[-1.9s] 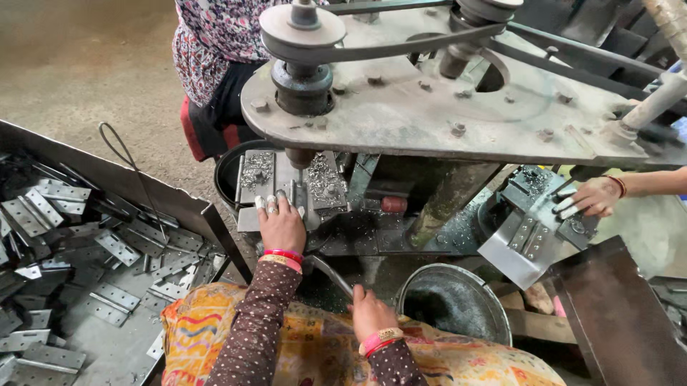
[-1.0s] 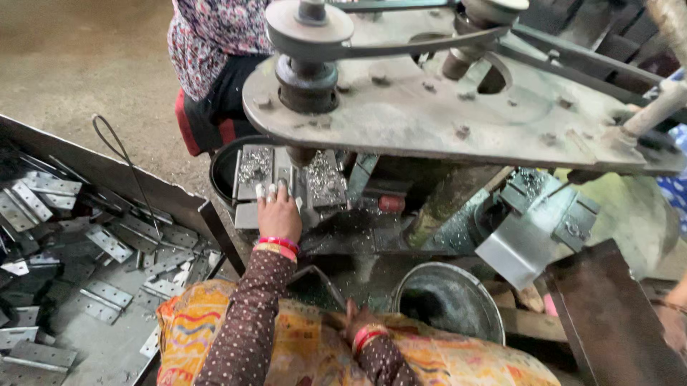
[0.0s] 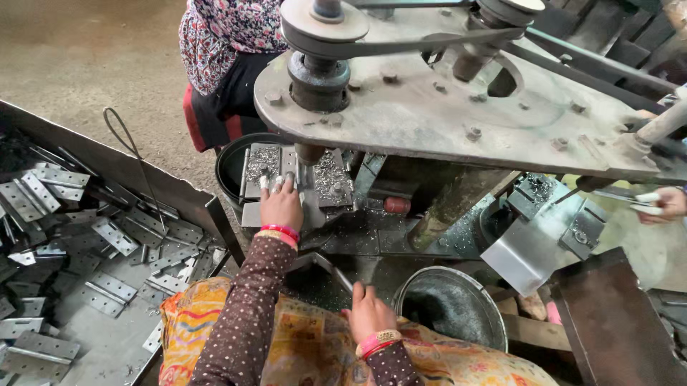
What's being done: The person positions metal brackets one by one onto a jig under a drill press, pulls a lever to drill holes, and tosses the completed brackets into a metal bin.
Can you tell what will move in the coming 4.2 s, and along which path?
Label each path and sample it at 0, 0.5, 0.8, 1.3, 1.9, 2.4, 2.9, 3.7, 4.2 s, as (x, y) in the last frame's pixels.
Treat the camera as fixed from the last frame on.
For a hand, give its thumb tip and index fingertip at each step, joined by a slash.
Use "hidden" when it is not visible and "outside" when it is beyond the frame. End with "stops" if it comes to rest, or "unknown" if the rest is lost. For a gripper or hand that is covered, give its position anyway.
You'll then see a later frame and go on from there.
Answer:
bent metal drill press lever: (337, 274) (336, 280) (333, 290) (336, 276) (345, 283) (349, 283) (336, 283) stops
steel hinge bracket: (41, 355) (41, 355) (41, 355) (41, 355) (41, 355) outside (103, 334) (283, 221) (292, 204)
left hand: (293, 200)/(294, 200) (292, 200)/(292, 200) (293, 200)/(294, 201) (287, 207)/(291, 196) (191, 287)/(170, 259) outside (87, 323)/(79, 317) (280, 248)/(275, 228) (292, 220)/(288, 212)
right hand: (350, 313)/(361, 298) (346, 317)/(361, 302) (344, 333)/(359, 315) (348, 302)/(358, 284) (355, 304)/(363, 288) (360, 302)/(366, 286) (349, 307)/(356, 289) (345, 309)/(353, 291) (350, 322)/(358, 305)

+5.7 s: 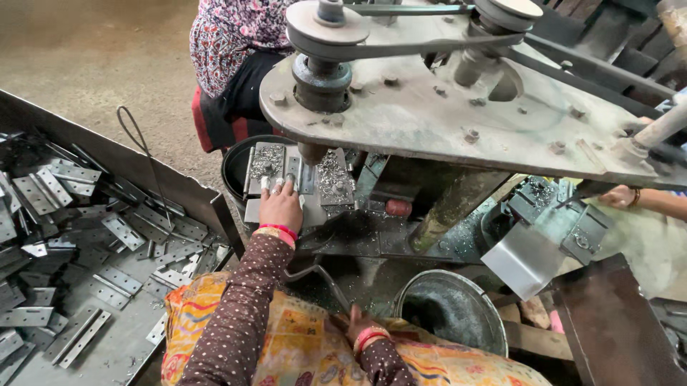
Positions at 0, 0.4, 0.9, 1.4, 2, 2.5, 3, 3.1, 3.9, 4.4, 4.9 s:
bent metal drill press lever: (334, 286) (337, 272) (337, 277) (339, 274) (341, 274) (339, 277) (339, 278) (338, 279) (334, 285) (343, 286) (338, 274)
steel hinge bracket: (301, 176) (300, 171) (300, 169) (296, 222) (290, 205) (299, 194) (299, 193) (298, 191) (298, 182) (309, 184) (298, 174)
left hand: (294, 199)/(293, 197) (297, 200)/(296, 197) (298, 197)/(297, 195) (300, 233)/(302, 219) (286, 227)/(281, 213) (300, 207)/(295, 198) (300, 206)/(296, 200) (298, 206)/(295, 201) (298, 202)/(294, 192) (304, 205)/(303, 200) (295, 206)/(295, 203)
right hand: (349, 318)/(357, 309) (351, 309)/(363, 296) (354, 313)/(362, 296) (354, 297)/(360, 282) (351, 297)/(360, 283) (366, 305)/(367, 298) (367, 306)/(369, 303) (365, 310)/(366, 303) (354, 320)/(359, 306) (365, 314)/(370, 311) (353, 311)/(364, 301)

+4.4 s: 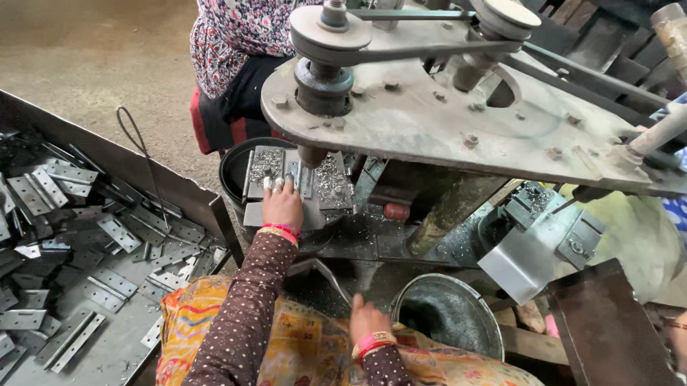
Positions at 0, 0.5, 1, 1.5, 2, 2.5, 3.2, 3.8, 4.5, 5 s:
bent metal drill press lever: (335, 281) (330, 269) (329, 279) (343, 266) (340, 271) (334, 273) (336, 273) (330, 282) stops
steel hinge bracket: (299, 179) (289, 169) (288, 160) (288, 160) (288, 160) (288, 160) (288, 160) (288, 160) (288, 160) hidden
steel hinge bracket: (71, 340) (71, 340) (71, 340) (78, 330) (90, 322) (205, 199) (290, 204) (288, 187) (287, 174) (288, 165)
left hand: (295, 200)/(294, 195) (286, 201)/(285, 199) (290, 207)/(288, 202) (101, 333)/(80, 323) (84, 338)/(80, 341) (214, 219)/(205, 201) (291, 228)/(286, 219) (291, 206)/(287, 199) (288, 196)/(287, 194) (290, 192)/(288, 185)
right hand: (357, 308)/(362, 305) (346, 305)/(357, 295) (349, 302)/(353, 308) (350, 279)/(357, 264) (349, 286)/(355, 271) (343, 290)/(349, 275) (342, 288)/(348, 274) (346, 319)/(352, 312) (344, 319)/(355, 305) (344, 314)/(355, 304)

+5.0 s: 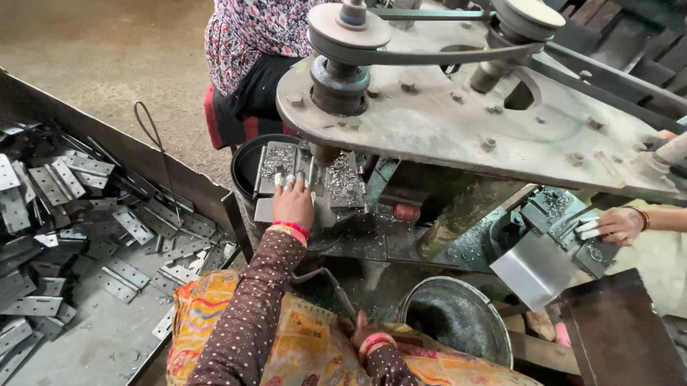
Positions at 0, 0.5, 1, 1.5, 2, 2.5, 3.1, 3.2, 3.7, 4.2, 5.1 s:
steel hinge bracket: (308, 172) (311, 168) (308, 177) (313, 220) (283, 210) (298, 213) (307, 195) (307, 192) (311, 186) (309, 179) (309, 168)
left hand: (306, 198)/(305, 192) (309, 197)/(307, 195) (307, 212)/(306, 209) (303, 238)/(301, 223) (295, 227)/(274, 210) (309, 240)/(298, 228) (308, 214)/(305, 205) (310, 213)/(306, 206) (309, 211)/(308, 208) (304, 206)/(304, 204) (305, 199)/(306, 198)
right hand: (351, 325)/(363, 315) (363, 320)/(375, 303) (356, 313)/(370, 304) (353, 308)/(365, 298) (351, 308)/(363, 300) (353, 307)/(364, 296) (357, 319)/(368, 309) (356, 327)/(366, 319) (365, 316)/(373, 314) (361, 319)/(368, 308) (354, 333)/(366, 308)

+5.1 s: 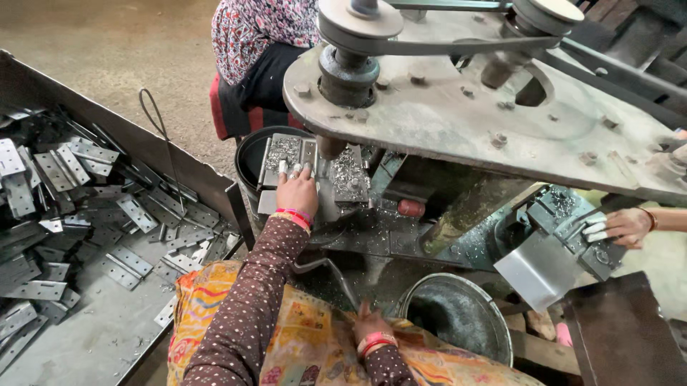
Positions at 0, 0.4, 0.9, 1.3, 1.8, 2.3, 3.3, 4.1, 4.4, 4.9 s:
bent metal drill press lever: (341, 280) (350, 275) (350, 272) (353, 271) (345, 272) (352, 272) (349, 270) (344, 271) (339, 278) (341, 285)
steel hinge bracket: (18, 276) (18, 276) (18, 276) outside outside (228, 208) (315, 191) (312, 181) (314, 174) (319, 175)
left hand: (309, 188)/(309, 188) (301, 208)/(299, 199) (17, 357)/outside outside outside (217, 228)/(219, 201) (310, 215)/(307, 209) (306, 201)/(306, 197) (307, 200)/(305, 196) (312, 199)/(310, 198)
right hand: (354, 323)/(367, 299) (357, 312)/(373, 302) (358, 291)/(369, 281) (361, 293)/(374, 284) (353, 293)/(364, 282) (359, 293)/(369, 280) (354, 288)/(365, 276) (360, 309)/(370, 302) (356, 318)/(362, 303) (355, 320)/(364, 311)

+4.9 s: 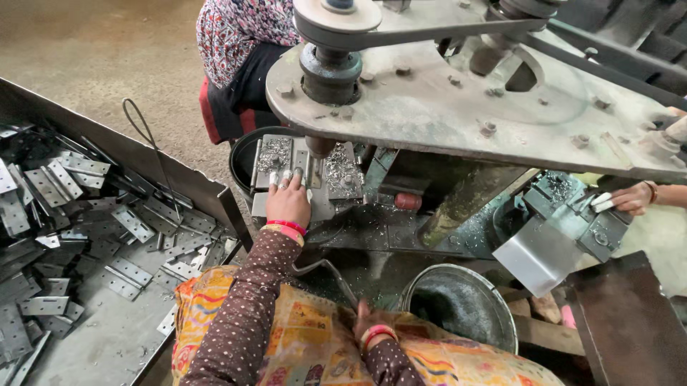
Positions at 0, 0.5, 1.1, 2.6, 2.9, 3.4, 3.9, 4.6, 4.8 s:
bent metal drill press lever: (340, 280) (344, 267) (342, 263) (340, 269) (339, 277) (339, 275) (346, 268) (343, 275) (343, 278)
steel hinge bracket: (307, 169) (305, 157) (304, 185) (300, 185) (300, 179) (304, 168) (303, 165) stops
left hand: (303, 195)/(301, 193) (302, 188)/(302, 189) (304, 218)/(305, 210) (307, 210)/(298, 199) (301, 201)/(296, 193) (303, 194)/(302, 191) (300, 189)/(300, 187) (302, 191)/(303, 189) (301, 195)/(301, 193)
right hand: (357, 314)/(366, 304) (359, 308)/(372, 298) (354, 292)/(368, 286) (359, 306)/(370, 298) (361, 312)/(366, 304) (353, 315)/(366, 312) (361, 299)/(376, 294) (362, 313)/(373, 305) (362, 316)/(368, 311)

